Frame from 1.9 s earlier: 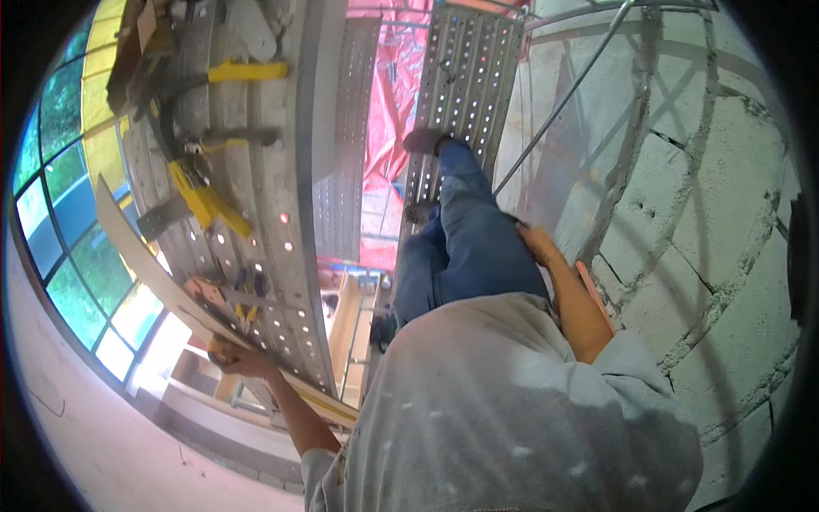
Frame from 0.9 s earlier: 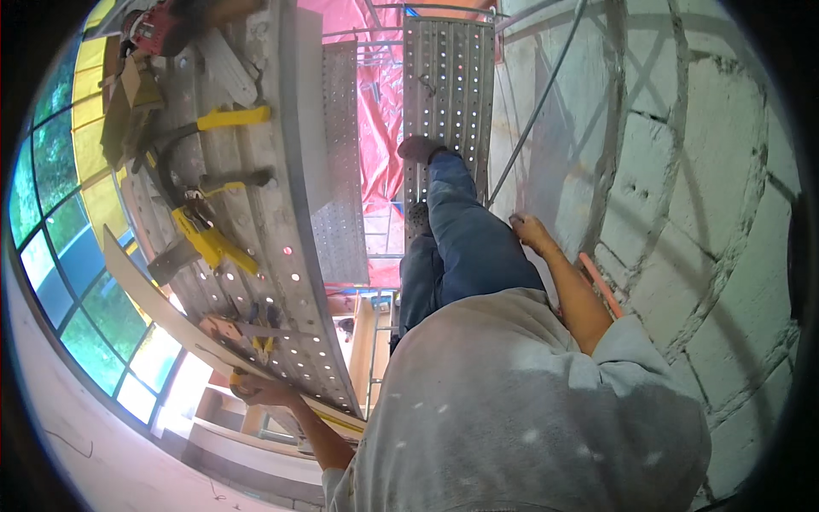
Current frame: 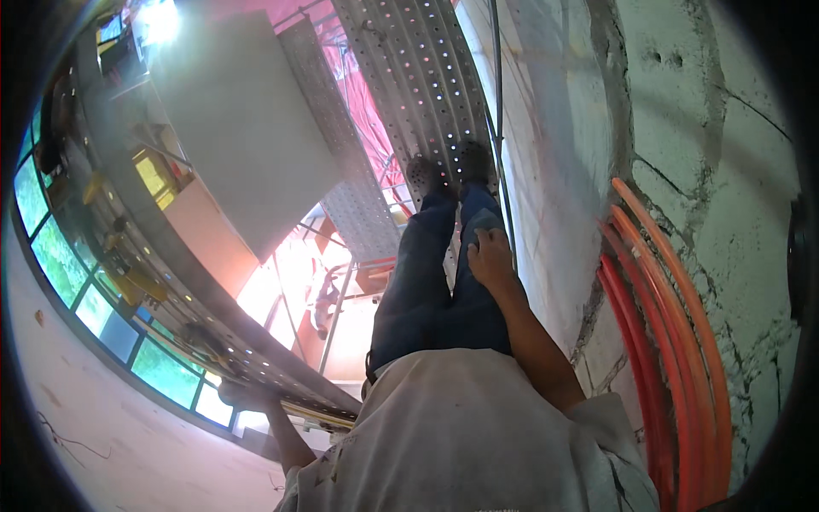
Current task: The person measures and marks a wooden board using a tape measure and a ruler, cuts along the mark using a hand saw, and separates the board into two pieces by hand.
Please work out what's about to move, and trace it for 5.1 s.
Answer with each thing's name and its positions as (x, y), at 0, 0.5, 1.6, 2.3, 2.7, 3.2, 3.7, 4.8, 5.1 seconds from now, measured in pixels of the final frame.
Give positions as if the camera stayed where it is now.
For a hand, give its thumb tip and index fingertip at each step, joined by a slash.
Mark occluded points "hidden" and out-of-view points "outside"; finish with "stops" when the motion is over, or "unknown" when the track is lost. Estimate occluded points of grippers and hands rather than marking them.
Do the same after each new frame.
orange and black tape measure: (230, 390) (230, 389) (226, 391) (234, 391) (240, 388) (238, 390) (250, 380) (257, 378) (266, 379)
left hand: (246, 370)/(226, 378) (243, 368)/(224, 377) (235, 377)/(226, 383) (231, 382)/(231, 391) (240, 379)/(238, 387) (238, 382)/(234, 386) (250, 375)/(247, 380) (260, 375)/(256, 379) (266, 375)/(262, 377)
right hand: (473, 245)/(481, 229) (483, 240)/(488, 224) (488, 241)/(490, 230) (497, 218)/(499, 206) (488, 200)/(489, 189) (332, 240)/(328, 230) (172, 222)/(171, 213) (78, 176)/(80, 165) (83, 173)/(85, 168)

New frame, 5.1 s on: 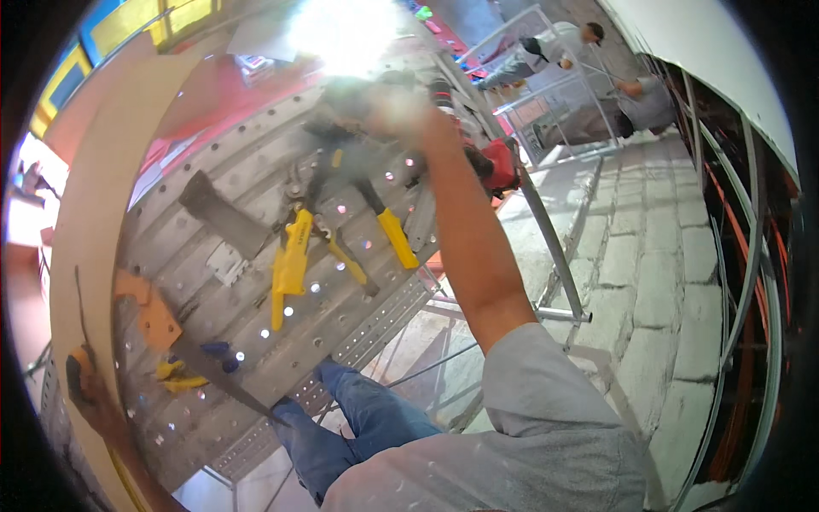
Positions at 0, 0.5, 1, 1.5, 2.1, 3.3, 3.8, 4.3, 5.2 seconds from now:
orange and black tape measure: (81, 374) (81, 369) (80, 366) (84, 362) (81, 341) (89, 331) (85, 312) (80, 310) (80, 303)
short pencil: hidden hidden hidden hidden (282, 292) (112, 385) (122, 429) (124, 465) (124, 468)
left hand: (90, 377)/(74, 363) (92, 373)/(74, 360) (96, 366)/(73, 353) (103, 364)/(74, 363) (100, 362)/(80, 345) (109, 366)/(94, 339) (105, 351)/(94, 320) (103, 346)/(96, 321) (100, 339)/(99, 311)
right hand: (370, 124)/(365, 115) (385, 104)/(385, 102) (372, 114)/(375, 101) (390, 83)/(390, 77) (292, 264)/(278, 253) (126, 395)/(114, 384) (129, 429)/(118, 423) (133, 466)/(122, 460) (131, 470)/(130, 467)

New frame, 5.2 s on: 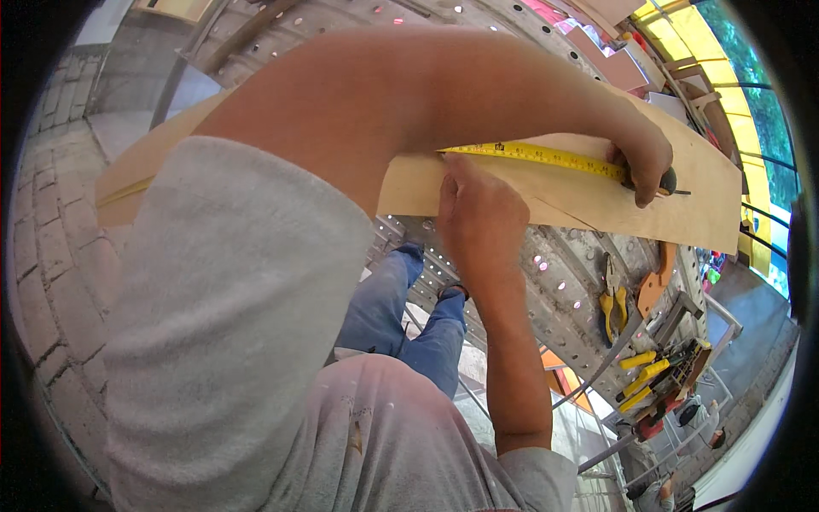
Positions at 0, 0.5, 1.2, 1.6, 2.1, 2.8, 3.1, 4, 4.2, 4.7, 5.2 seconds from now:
orange and black tape measure: (662, 182) (647, 130) (605, 121) (501, 72) (376, 117) (374, 112) (372, 112) (347, 279) (372, 278) (433, 357) (545, 425)
short pencil: (444, 156) (442, 154) (462, 193) (448, 154) (445, 153) hidden hidden hidden hidden hidden hidden
left hand: (637, 207)/(635, 182) (636, 172)/(625, 153) (606, 167)/(615, 149) (511, 119)/(507, 95) (383, 148)/(382, 106) (381, 144)/(379, 106) (383, 145)/(381, 102) (305, 304)/(305, 265) (245, 283)/(236, 261) (310, 311)/(283, 313) (512, 396)/(507, 379)
right hand: (452, 175)/(455, 174) (454, 176)/(455, 172) (467, 215)/(469, 205) (462, 175)/(459, 159) (456, 168)/(457, 159) (442, 196)/(445, 198) (489, 229)/(491, 223) (349, 305)/(365, 260) (373, 305)/(387, 266) (446, 405)/(475, 372) (521, 445)/(560, 409)

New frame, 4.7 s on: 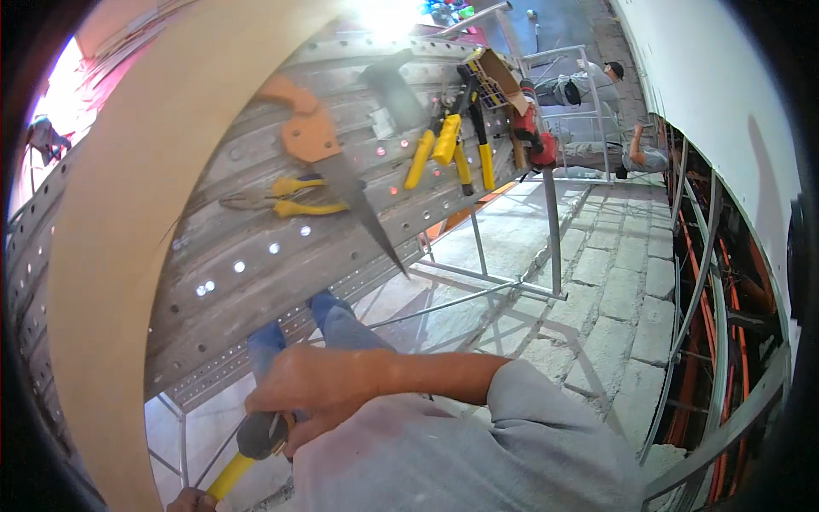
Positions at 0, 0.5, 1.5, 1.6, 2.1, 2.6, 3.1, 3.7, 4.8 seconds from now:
orange and black tape measure: (262, 433) (374, 369) (492, 140) (490, 146) stops
metal try square ruler: hidden hidden hidden hidden hidden (521, 79) (528, 77) hidden (118, 378)
left hand: (204, 498)/(212, 510) (300, 408)/(279, 403) (441, 185)/(458, 156) (405, 213)/(422, 179) (263, 285)/(235, 245) (179, 376)/(157, 354) (164, 405)/(141, 391) (173, 424)/(147, 416) (183, 403)/(149, 386)
right hand: (301, 453)/(275, 417) (395, 396)/(370, 337) (472, 144)/(474, 155) (475, 151)/(482, 155) (529, 84)/(529, 81) (519, 91)/(518, 91) (538, 89)/(533, 94) (504, 159)/(504, 159) (160, 396)/(173, 391)

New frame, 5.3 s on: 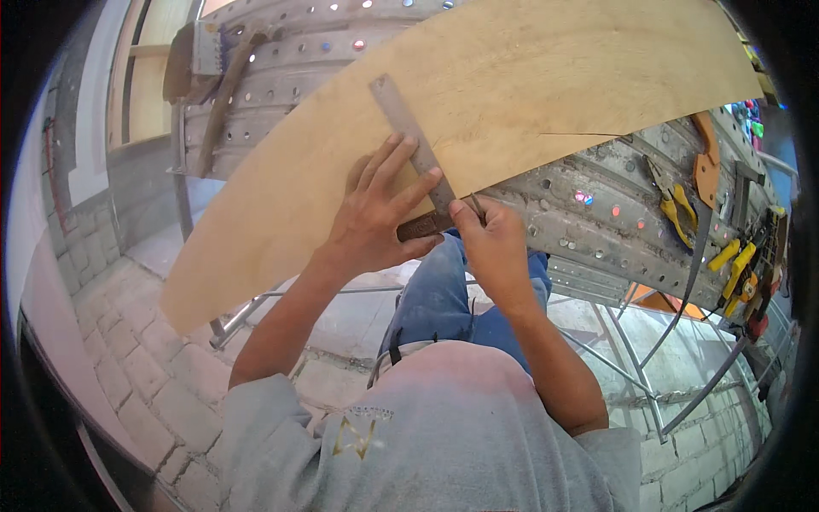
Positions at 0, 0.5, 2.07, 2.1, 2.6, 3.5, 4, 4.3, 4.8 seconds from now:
short pencil: (477, 207) (461, 140) (439, 92) (433, 78) (405, 75) (493, 30) (477, 46) stops
metal try square ruler: (417, 154) (423, 151) (424, 153) (429, 150) (429, 149) (426, 147) (369, 121) (397, 91) (399, 102)
left hand: (428, 238)/(442, 174) (435, 234)/(441, 171) (437, 231)/(426, 150) (440, 230)/(429, 148) (444, 228)/(429, 146) (438, 240)/(431, 173) (274, 59)/(284, 52) (342, 47)/(346, 34) (361, 63)/(346, 49)
right hand: (459, 202)/(456, 215) (484, 157)/(480, 146) (459, 101)/(452, 88) (452, 94)/(447, 83) (413, 79)/(422, 73) (514, 50)/(508, 42) (495, 54)/(491, 49) stops

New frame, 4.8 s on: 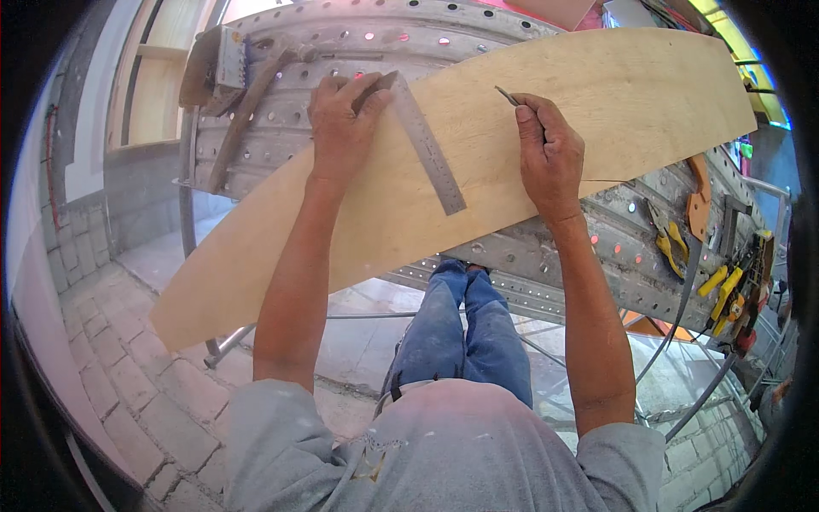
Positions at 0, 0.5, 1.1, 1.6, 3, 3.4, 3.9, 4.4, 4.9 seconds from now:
short pencil: (508, 97) (508, 96) (412, 90) (420, 85) (507, 129) (498, 206) hidden hidden hidden
metal try square ruler: (424, 138) (428, 137) (436, 153) (438, 138) (416, 133) (455, 188) (752, 349) (753, 281) (742, 296)
left hand: (391, 96)/(375, 79) (393, 93)/(377, 79) (410, 98)/(376, 82) (411, 96)/(380, 82) (379, 88)/(356, 78) (426, 181)/(411, 164) (570, 257)/(577, 215) (543, 225)/(543, 196) (545, 220)/(542, 191)
right hand: (521, 107)/(519, 100) (521, 107)/(519, 100) (425, 95)/(431, 92) (438, 95)/(439, 95) (533, 140)/(528, 140) (519, 243)/(525, 236) (747, 364)/(740, 362) (751, 298)/(748, 295) (744, 311)/(745, 311)

